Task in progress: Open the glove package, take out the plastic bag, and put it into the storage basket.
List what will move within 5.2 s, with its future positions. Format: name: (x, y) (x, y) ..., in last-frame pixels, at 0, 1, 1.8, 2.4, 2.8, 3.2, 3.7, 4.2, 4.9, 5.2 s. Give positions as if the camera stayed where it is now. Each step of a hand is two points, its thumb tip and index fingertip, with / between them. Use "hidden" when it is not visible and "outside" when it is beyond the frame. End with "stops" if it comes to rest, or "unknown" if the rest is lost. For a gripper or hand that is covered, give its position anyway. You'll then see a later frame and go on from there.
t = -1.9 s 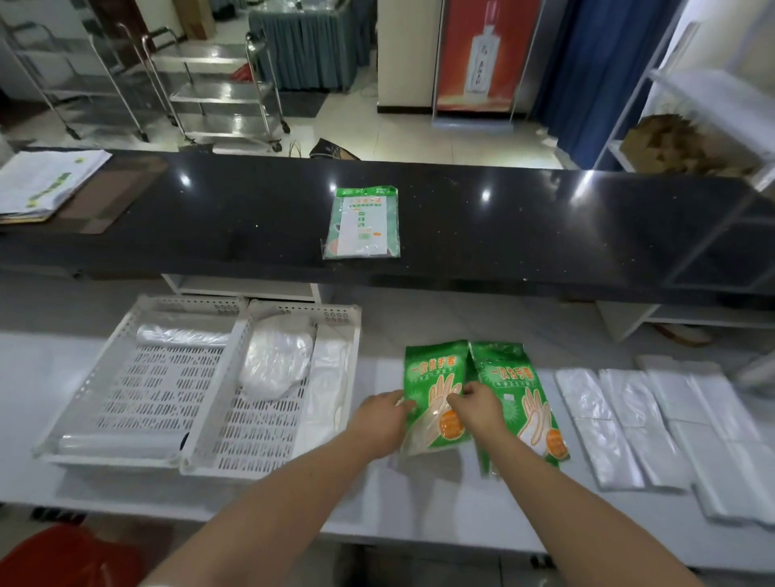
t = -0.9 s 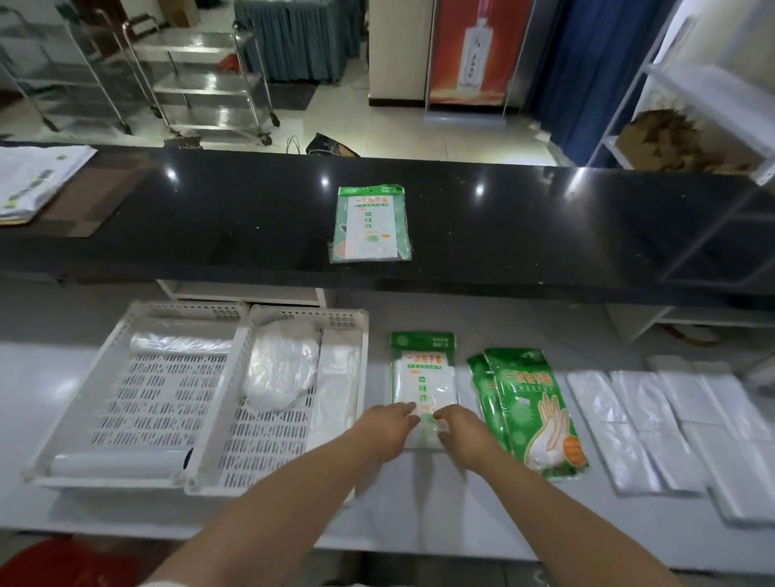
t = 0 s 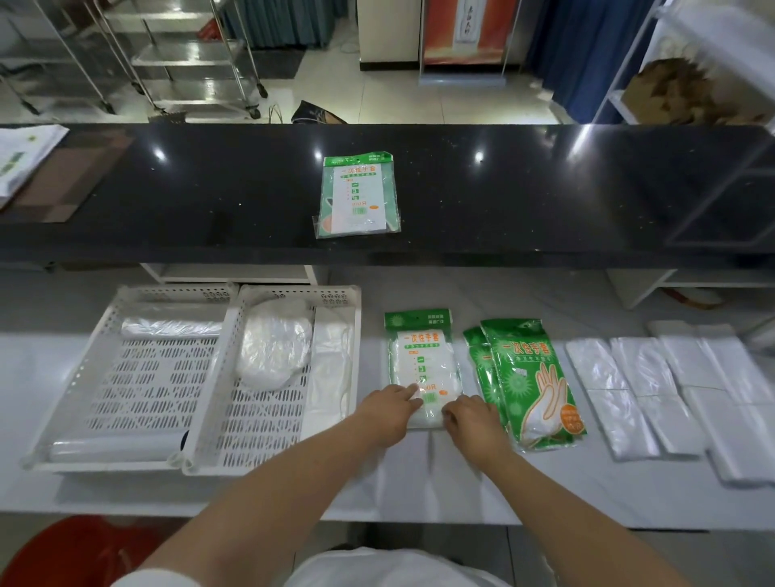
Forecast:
stack of clear plastic gloves: hidden hidden (444, 414) (468, 426) (479, 433) (469, 432) (464, 434) (470, 431) stops
left hand: (399, 418)/(417, 395) (430, 408)/(421, 413) (440, 395)/(431, 405) (442, 390)/(441, 386) (447, 397)/(440, 392) (443, 410)/(452, 394) (430, 405)/(453, 388) (430, 408)/(459, 384) (429, 392)/(452, 373) (429, 402)/(447, 377)
right hand: (448, 414)/(442, 411) (479, 457)/(477, 461) (445, 421)/(446, 424) (482, 457)/(478, 455) (490, 450)/(492, 455) (464, 446)/(474, 450) (477, 451)/(480, 461) (485, 452)/(491, 469) (492, 456)/(495, 469) (477, 447)/(506, 446)

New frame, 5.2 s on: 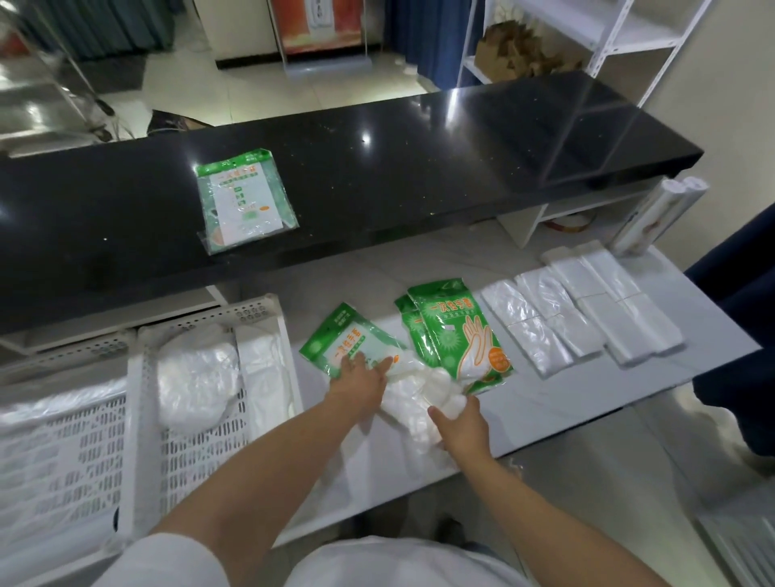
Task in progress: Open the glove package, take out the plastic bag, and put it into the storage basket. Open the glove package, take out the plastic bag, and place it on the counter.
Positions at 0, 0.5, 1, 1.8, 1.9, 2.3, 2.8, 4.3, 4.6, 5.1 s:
stack of clear plastic gloves: (421, 399) (415, 401) (431, 408) (439, 406) (432, 402) (398, 379) (319, 318) (185, 467) (194, 463) (200, 465)
left hand: (376, 384)/(386, 355) (363, 385)/(377, 354) (391, 385)/(376, 354) (424, 417)/(417, 408) (419, 410)/(410, 396) (375, 376)/(369, 366) (287, 325)/(288, 324) (160, 463)/(165, 436) (177, 468)/(190, 434) (213, 407)/(233, 386)
right hand: (429, 409)/(454, 398) (442, 406)/(444, 406) (457, 423)/(459, 425) (450, 420)/(451, 416) (447, 404)/(444, 399) (405, 352)/(400, 351) (337, 310)/(333, 298) (225, 443)/(234, 435) (229, 438)/(237, 423) (284, 378)/(287, 388)

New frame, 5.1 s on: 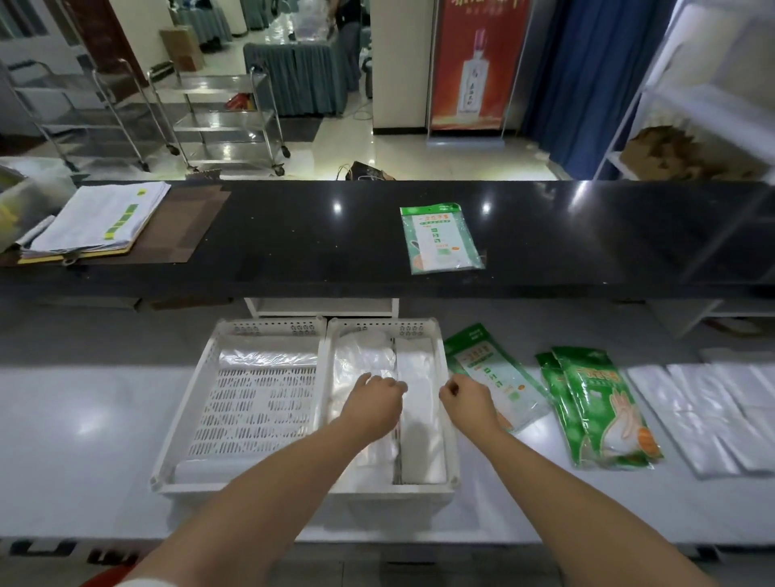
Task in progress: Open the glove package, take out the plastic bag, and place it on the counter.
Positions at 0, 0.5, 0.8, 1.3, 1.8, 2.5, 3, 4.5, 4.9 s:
green glove package: (496, 376) (496, 376) (497, 374) (511, 397) (535, 395) (527, 334) (485, 254) (443, 237) (443, 237)
left hand: (386, 396)/(399, 385) (483, 393)/(487, 382) (503, 421)/(500, 412) (499, 433)/(499, 435) (509, 428)/(502, 409) (492, 361)/(493, 353) (455, 268)/(457, 268) (527, 237)/(522, 242) (627, 291)/(620, 287)
right hand: (447, 391)/(448, 400) (544, 385)/(545, 393) (533, 388)/(526, 375) (539, 400)/(530, 382) (571, 407)/(569, 377) (580, 334)/(572, 319) (533, 249)/(525, 248) (591, 243)/(585, 250) (698, 295)/(693, 312)

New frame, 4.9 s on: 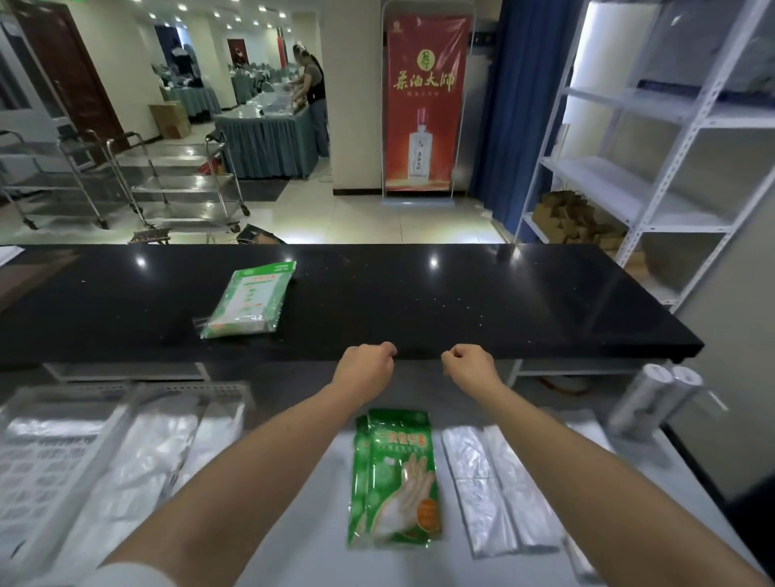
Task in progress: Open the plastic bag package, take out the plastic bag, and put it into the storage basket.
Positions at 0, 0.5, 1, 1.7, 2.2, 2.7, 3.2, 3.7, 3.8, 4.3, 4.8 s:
small bundle of clear plastic bags: (477, 488) (477, 488) (477, 488) (471, 488) (479, 503) (473, 506) (469, 492) (452, 467) (449, 465) (437, 473) (412, 486)
small bundle of clear plastic bags: (526, 496) (526, 496) (526, 496) (515, 465) (512, 484) (507, 491) (509, 487) (499, 470) stops
left hand: (386, 354)/(392, 349) (443, 428)/(442, 434) (469, 488)/(470, 478) (459, 491)/(446, 476) (469, 492)/(455, 486) (458, 500)/(461, 484) (469, 489)/(453, 472) (447, 463)/(435, 452) (445, 456)/(428, 443) (434, 449)/(433, 448) (394, 464)/(391, 459)
right hand: (450, 357)/(450, 374) (520, 443)/(526, 451) (527, 506)/(519, 498) (519, 493)/(512, 481) (509, 507)/(519, 469) (505, 484)/(514, 487) (518, 486)/(526, 465) (469, 476)/(467, 482) (463, 477)/(461, 481) (450, 475)/(447, 479) (424, 477)/(422, 485)

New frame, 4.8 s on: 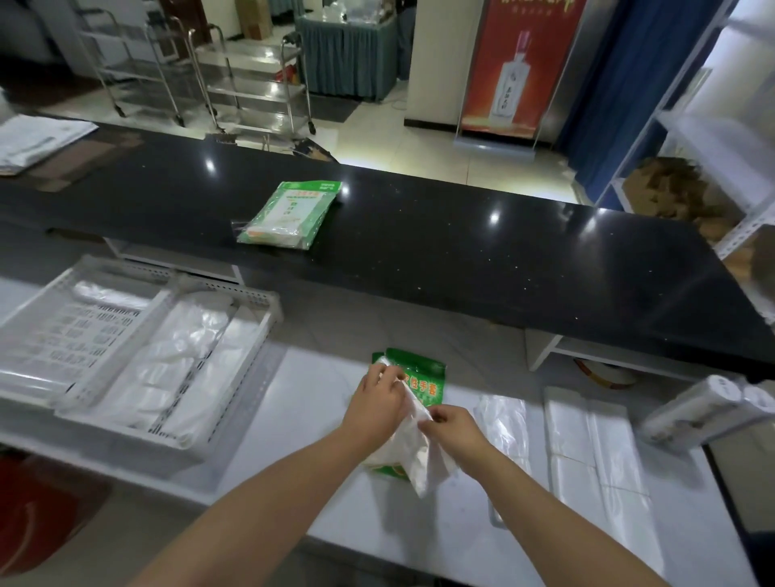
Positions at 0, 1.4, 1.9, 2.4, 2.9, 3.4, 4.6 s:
green glove package: (291, 214) (291, 214) (308, 211) stops
small bundle of clear plastic bags: (412, 430) (350, 321) (332, 255) (308, 263) (215, 307) (144, 328) (85, 269)
left hand: (400, 404)/(398, 399) (276, 275)/(272, 275) (281, 188)/(282, 180) (273, 209)/(275, 216) (209, 292)/(217, 305) (146, 319)/(149, 309) (70, 279)/(87, 267)
right hand: (425, 425)/(422, 431) (369, 330)/(364, 331) (349, 262)/(345, 263) (325, 272)/(320, 271) (233, 318)/(230, 317) (164, 325)/(169, 322) (108, 298)/(101, 275)

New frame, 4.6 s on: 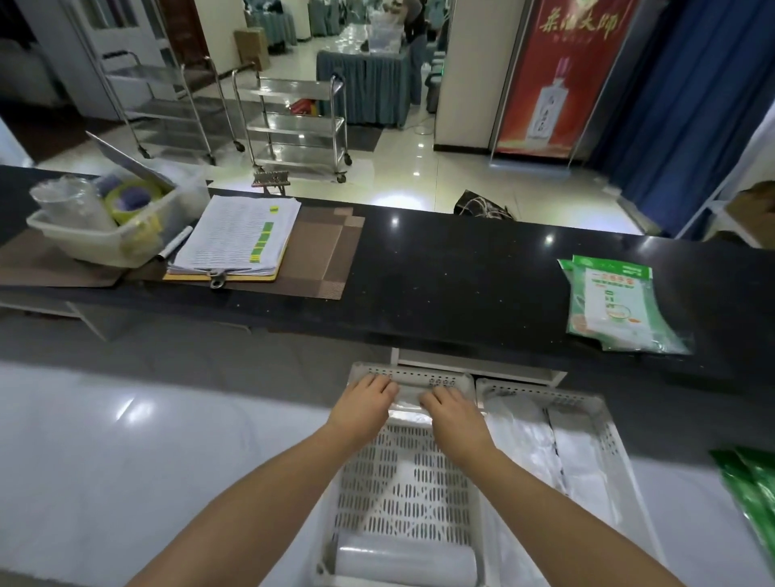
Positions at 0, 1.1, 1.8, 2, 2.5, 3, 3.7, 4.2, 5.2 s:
small bundle of clear plastic bags: (409, 397) (411, 403) (423, 418) (423, 418) hidden hidden hidden hidden hidden
left hand: (381, 408)/(393, 389) (389, 422)/(397, 397) (595, 472)/(598, 465) (737, 534)/(727, 533) outside outside outside outside outside
right hand: (441, 429)/(420, 399) (424, 419)/(425, 405) (693, 507)/(695, 518) outside outside outside outside outside outside

